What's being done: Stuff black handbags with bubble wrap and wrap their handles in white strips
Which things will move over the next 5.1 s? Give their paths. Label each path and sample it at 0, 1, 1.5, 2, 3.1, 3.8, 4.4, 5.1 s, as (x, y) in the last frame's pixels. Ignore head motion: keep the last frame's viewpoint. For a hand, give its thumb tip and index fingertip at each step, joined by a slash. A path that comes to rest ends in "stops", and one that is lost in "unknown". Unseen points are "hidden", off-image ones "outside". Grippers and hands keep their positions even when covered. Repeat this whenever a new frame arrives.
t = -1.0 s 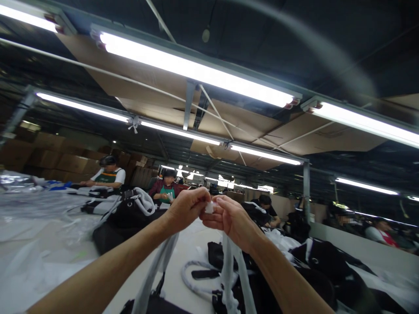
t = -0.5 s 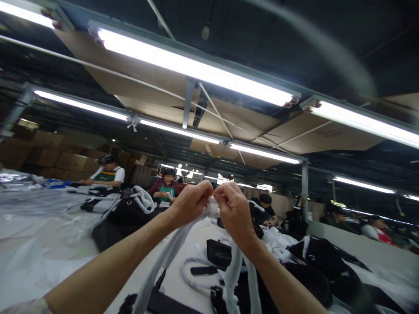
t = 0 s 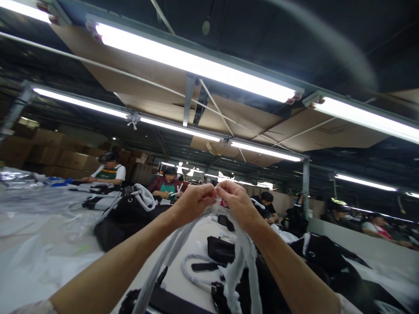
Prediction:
black handbag with white-wrapped handles: (178, 304) outside outside outside (184, 302) outside outside outside
left hand: (213, 202)/(213, 205) (185, 198)/(194, 183) (222, 277)/(220, 285) (207, 260)/(213, 274) outside (244, 312)/outside (252, 310)/outside (237, 305)/outside
right hand: (214, 186)/(218, 191) outside/(235, 267) outside (251, 296)/(247, 294) (262, 290)/(264, 297) (275, 311)/(270, 288) outside outside

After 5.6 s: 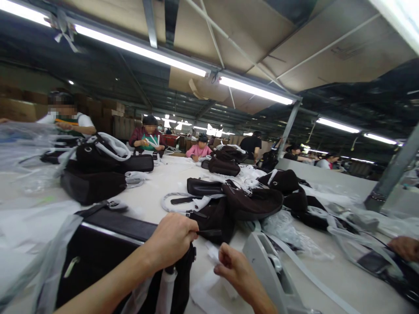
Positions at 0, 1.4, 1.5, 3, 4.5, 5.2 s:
black handbag with white-wrapped handles: (124, 263) (124, 245) (124, 245) (118, 258) (107, 256) (105, 252)
short white wrapping strip: (215, 255) (221, 221) (221, 222) (217, 233) (182, 222) (211, 232)
left hand: (193, 233)/(191, 244) (200, 226)/(203, 236) (199, 226)/(202, 236) (187, 247)/(196, 238) (193, 226)/(189, 239) (182, 264)/(195, 227)
right hand: (220, 269)/(220, 265) (223, 221)/(217, 224) (224, 221)/(217, 222) (214, 233)/(208, 236) (189, 224)/(179, 214) (195, 222)/(191, 229)

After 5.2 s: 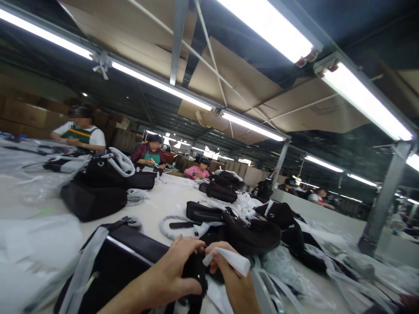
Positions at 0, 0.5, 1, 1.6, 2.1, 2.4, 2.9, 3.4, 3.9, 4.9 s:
black handbag with white-wrapped handles: (128, 272) (137, 278) (147, 277) (149, 275) (148, 278) (149, 275) (152, 276) (148, 281) (152, 285) (150, 282)
short white wrapping strip: (229, 258) (241, 275) (243, 272) (253, 269) (234, 260) (236, 259) (236, 262) (239, 266) (226, 269) (224, 270)
left hand: (198, 292)/(209, 254) (206, 291)/(212, 284) (214, 298)/(216, 288) (217, 289)/(221, 274) (215, 288)/(222, 266) (220, 274)/(229, 269) (224, 270)/(231, 274) (224, 273)/(230, 284) (220, 281)/(225, 272) (222, 275)/(226, 275)
right hand: (213, 248)/(207, 255) (225, 261)/(220, 272) (226, 255)/(221, 261) (236, 259)/(228, 261) (221, 271)/(221, 261) (223, 273)/(224, 256) (227, 266)/(224, 261) (256, 282)/(265, 259) (228, 265)/(230, 274) (230, 274)/(226, 266)

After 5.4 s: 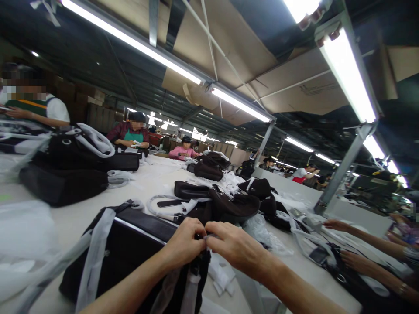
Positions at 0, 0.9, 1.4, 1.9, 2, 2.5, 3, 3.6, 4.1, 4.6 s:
black handbag with white-wrapped handles: (132, 262) (131, 263) (133, 256) (136, 247) (136, 247) (137, 245) (144, 246) (151, 248) (141, 247) (136, 248)
short white wrapping strip: (207, 238) (210, 239) (208, 237) (206, 235) (205, 234) (213, 237) (223, 229) (223, 229) (222, 233) (220, 227)
left hand: (204, 241)/(207, 247) (209, 241)/(211, 249) (207, 239)/(209, 244) (201, 234)/(201, 241) (200, 233)/(200, 240) (208, 236)/(210, 241) (205, 234)/(206, 243) (208, 234)/(206, 243) (205, 235)/(205, 244) (204, 236)/(206, 243)
right hand: (212, 248)/(210, 248) (211, 233)/(209, 236) (213, 235)/(210, 240) (209, 230)/(206, 234) (206, 239)/(203, 240) (213, 241)/(210, 236) (250, 236)/(254, 252) (266, 267)/(273, 277) outside (207, 237)/(208, 250)

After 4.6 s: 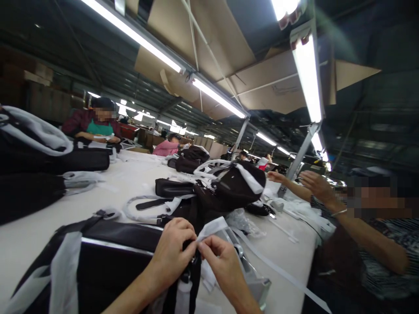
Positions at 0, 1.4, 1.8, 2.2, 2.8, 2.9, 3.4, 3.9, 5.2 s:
black handbag with white-wrapped handles: (111, 274) (117, 270) (118, 271) (121, 266) (120, 270) stops
short white wrapping strip: (211, 229) (219, 243) (219, 239) (223, 246) (221, 241) (219, 235) (218, 235) (213, 229) (201, 223)
left hand: (195, 241)/(197, 249) (199, 249)/(194, 259) (199, 247)/(197, 258) (194, 246)/(196, 237) (199, 243)/(199, 251) (198, 245)/(200, 252) (196, 248)/(201, 255) (196, 249)/(196, 251) (195, 248)/(198, 242)
right hand: (199, 243)/(200, 256) (204, 241)/(210, 231) (204, 251)/(200, 246) (203, 247)/(200, 243) (203, 245)/(200, 242) (203, 245)/(202, 241) (203, 243)/(203, 243) (212, 242)/(205, 239) (200, 234)/(202, 238)

